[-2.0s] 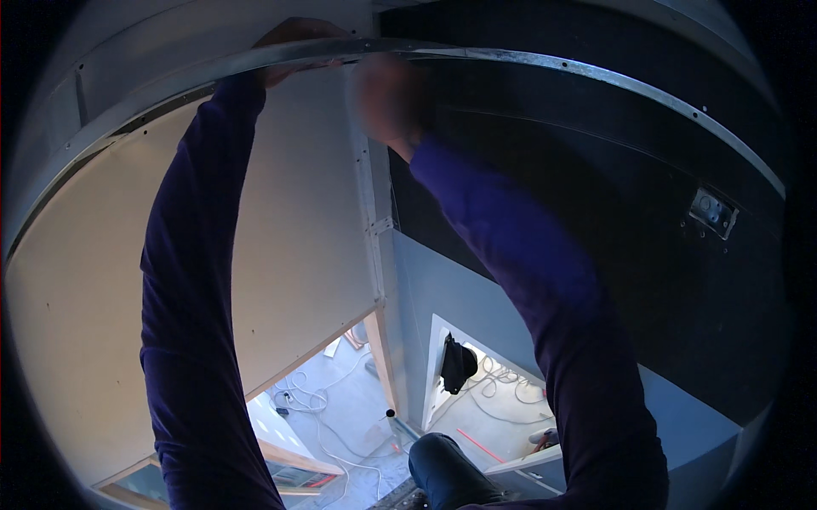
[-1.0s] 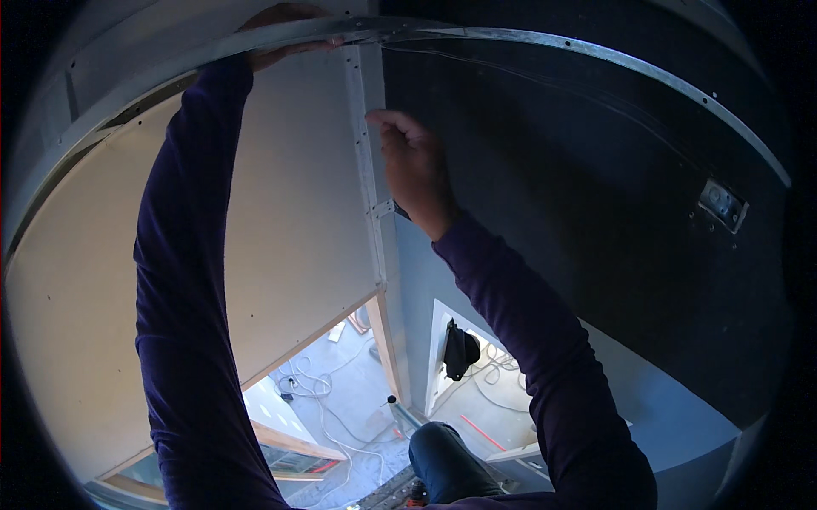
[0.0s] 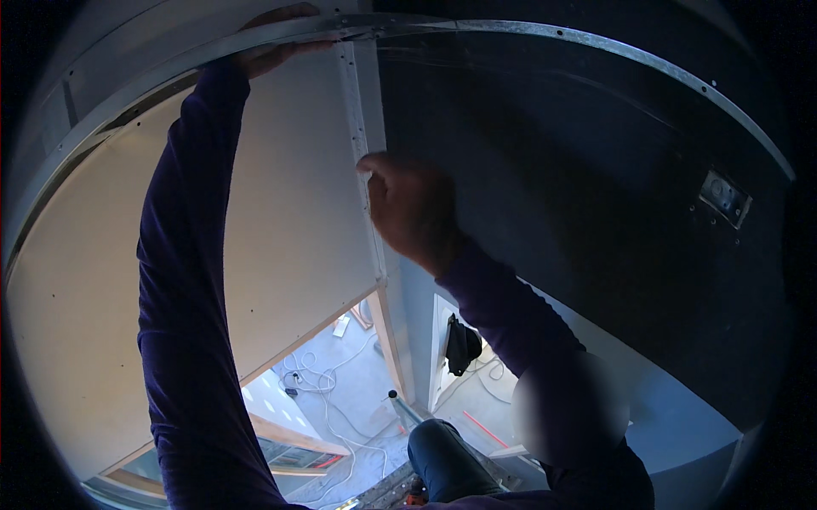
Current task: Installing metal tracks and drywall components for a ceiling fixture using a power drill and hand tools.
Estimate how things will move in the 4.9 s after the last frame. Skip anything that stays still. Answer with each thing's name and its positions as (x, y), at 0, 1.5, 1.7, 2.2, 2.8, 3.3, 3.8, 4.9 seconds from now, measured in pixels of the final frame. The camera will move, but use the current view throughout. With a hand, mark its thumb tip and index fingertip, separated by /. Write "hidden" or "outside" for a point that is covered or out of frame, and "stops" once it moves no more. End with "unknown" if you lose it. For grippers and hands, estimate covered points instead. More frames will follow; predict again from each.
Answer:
thin string line: (543, 75) hidden hidden hidden (479, 36) (451, 7) (375, 63) (169, 202)
left hand: (301, 5)/(315, 7) (308, 26)/(312, 47) (327, 36)/(336, 55) (360, 57)/(361, 65) (392, 72)/(392, 70) (391, 109)/(386, 101) (365, 111)/(360, 106) (171, 195)/(177, 175)
right hand: (374, 175)/(368, 165) (708, 95)/(658, 65) (679, 55)/(640, 37) (696, 133)/(691, 147) (585, 47)/(586, 38) (561, 5)/outside (375, 206)/(384, 163) (170, 228)/(168, 219)

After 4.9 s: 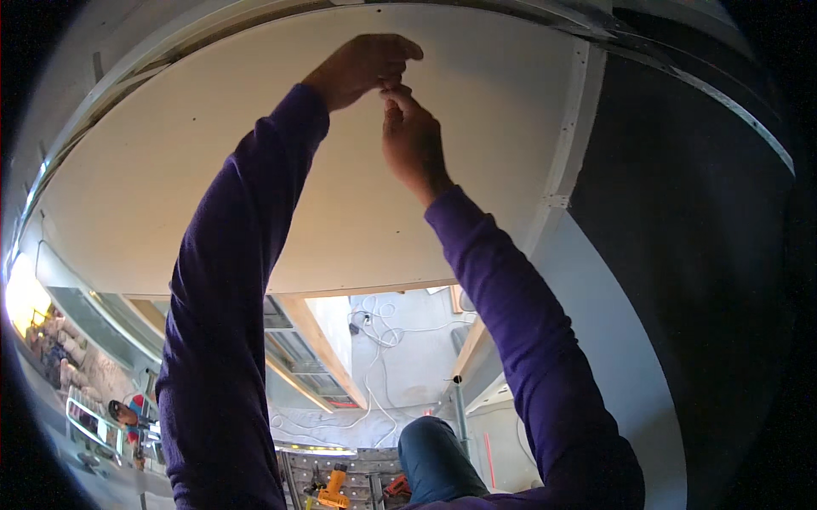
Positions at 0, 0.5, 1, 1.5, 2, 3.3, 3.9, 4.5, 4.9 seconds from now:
thin string line: (398, 82) (343, 42) hidden hidden hidden (342, 34) (351, 42) (354, 62) (400, 26)
left hand: (407, 75)/(420, 62) (304, 47)/(313, 53) (270, 15)/(268, 8) outside outside (337, 49)/(352, 44) (339, 56)/(344, 51) (332, 59)/(337, 50) (293, 30)/(300, 24)
right hand: (387, 105)/(384, 97) (380, 43)/(382, 27) (401, 0)/(389, 1) outside outside (304, 17)/(312, 21) (340, 26)/(353, 21) (365, 67)/(382, 84) (479, 25)/(493, 34)

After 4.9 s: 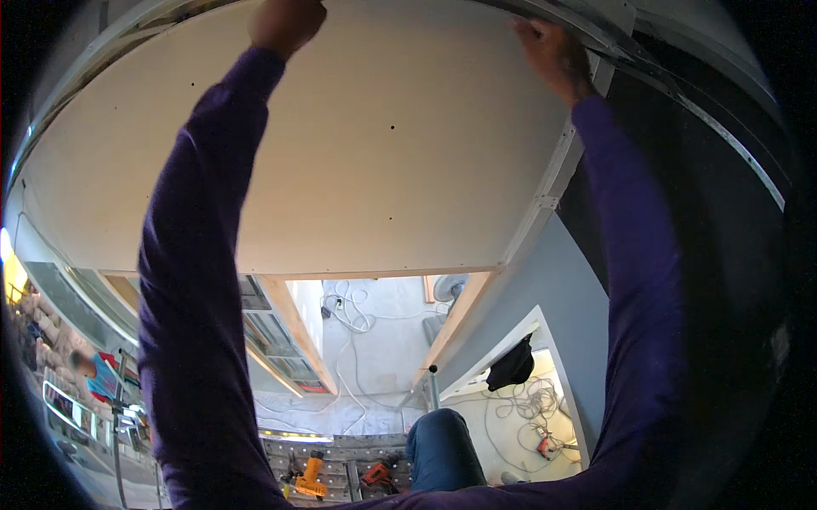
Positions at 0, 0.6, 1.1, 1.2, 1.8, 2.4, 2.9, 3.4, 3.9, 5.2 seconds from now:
thin string line: (428, 13) (398, 10) (366, 10) (372, 12) (407, 27) (407, 58) (423, 17) hidden hidden hidden
left hand: outside (398, 6)/(416, 8) (361, 23)/(368, 17) (351, 22)/(358, 11) (373, 35)/(385, 33) (381, 50)/(394, 49) (282, 16)/(294, 4) (282, 22)/(287, 21) (309, 304)/(300, 268) outside
right hand: (508, 26)/(517, 37) (431, 99)/(436, 89) outside outside (427, 24)/(431, 16) (418, 70)/(412, 92) (528, 50)/(534, 65) (561, 59)/(556, 59) (773, 177)/(771, 157) (694, 438)/(716, 416)

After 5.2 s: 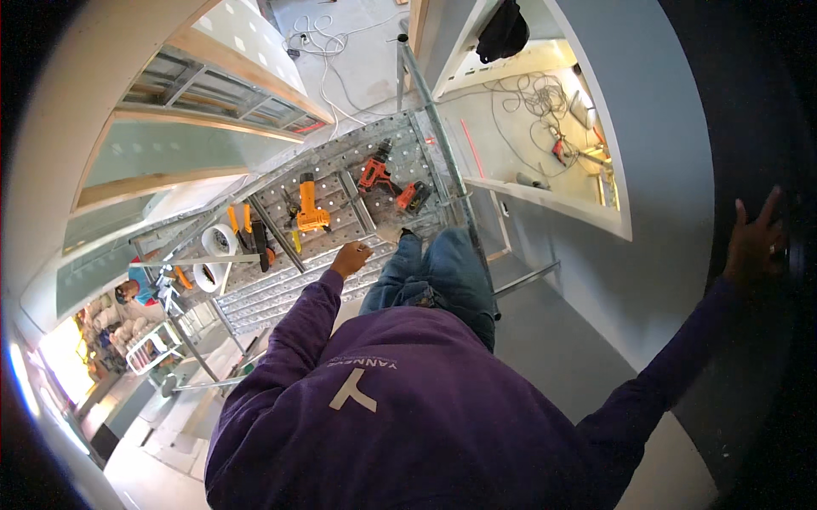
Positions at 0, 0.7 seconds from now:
left hand: (369, 250)/(365, 253) (406, 321)/(397, 324)
right hand: (748, 197)/(775, 188) (419, 306)/(456, 284)

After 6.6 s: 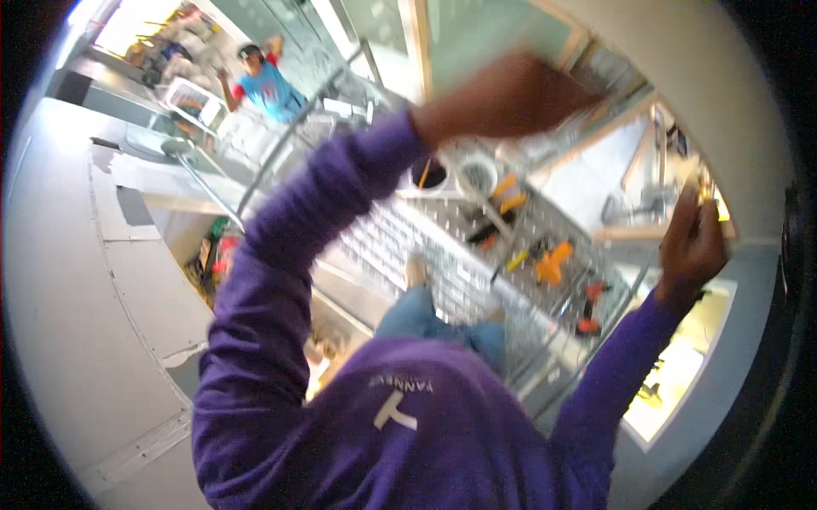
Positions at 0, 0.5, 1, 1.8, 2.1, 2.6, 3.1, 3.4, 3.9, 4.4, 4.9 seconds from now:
left hand: (554, 115)/(570, 115) (397, 399)/(397, 402) (411, 316)/(412, 316) (318, 320)/(321, 323) (284, 233)/(287, 235) (281, 262)/(286, 267) (269, 190)/(271, 197) (257, 181)/(260, 187) (231, 166)/(232, 172) (291, 156)/(292, 160) (248, 161)/(247, 169)
right hand: (685, 188)/(683, 207) (533, 378)/(536, 379) (583, 205)/(581, 218) (458, 222)/(461, 227) (398, 161)/(401, 166) (369, 129)/(372, 133) (331, 120)/(335, 123) (358, 128)/(363, 133) (288, 110)/(297, 114) (363, 189)/(366, 196) (396, 177)/(394, 182)

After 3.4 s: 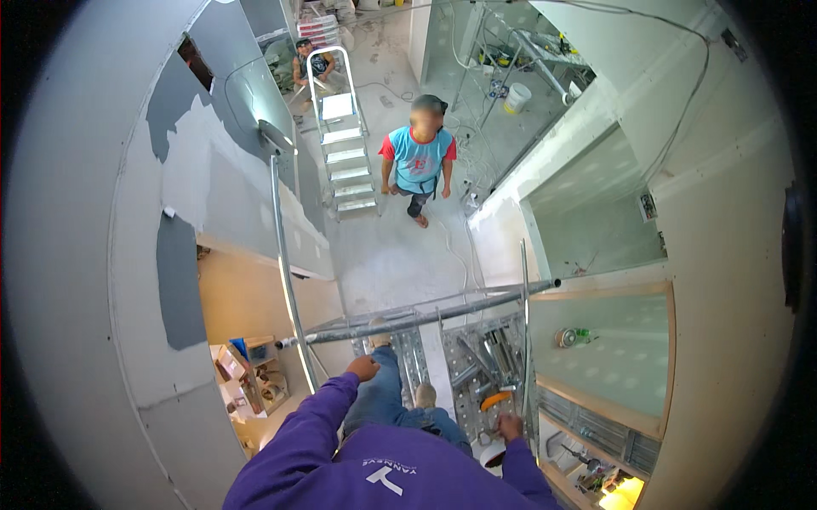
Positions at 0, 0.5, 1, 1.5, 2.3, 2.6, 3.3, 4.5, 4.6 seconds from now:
left hand: (378, 364)/(373, 364) (355, 299)/(349, 299) (429, 375)/(425, 372) (390, 349)/(378, 346) (417, 373)/(413, 367) (434, 327)/(429, 325) (458, 365)/(453, 361) (400, 374)/(394, 369) (403, 375)/(396, 371)
right hand: (501, 415)/(499, 421) (489, 400)/(489, 402) (464, 465)/(459, 466) (482, 452)/(478, 454) (441, 467)/(438, 471) (456, 475)/(450, 477) (418, 476)/(415, 476) (466, 440)/(463, 439) (471, 438)/(468, 439)

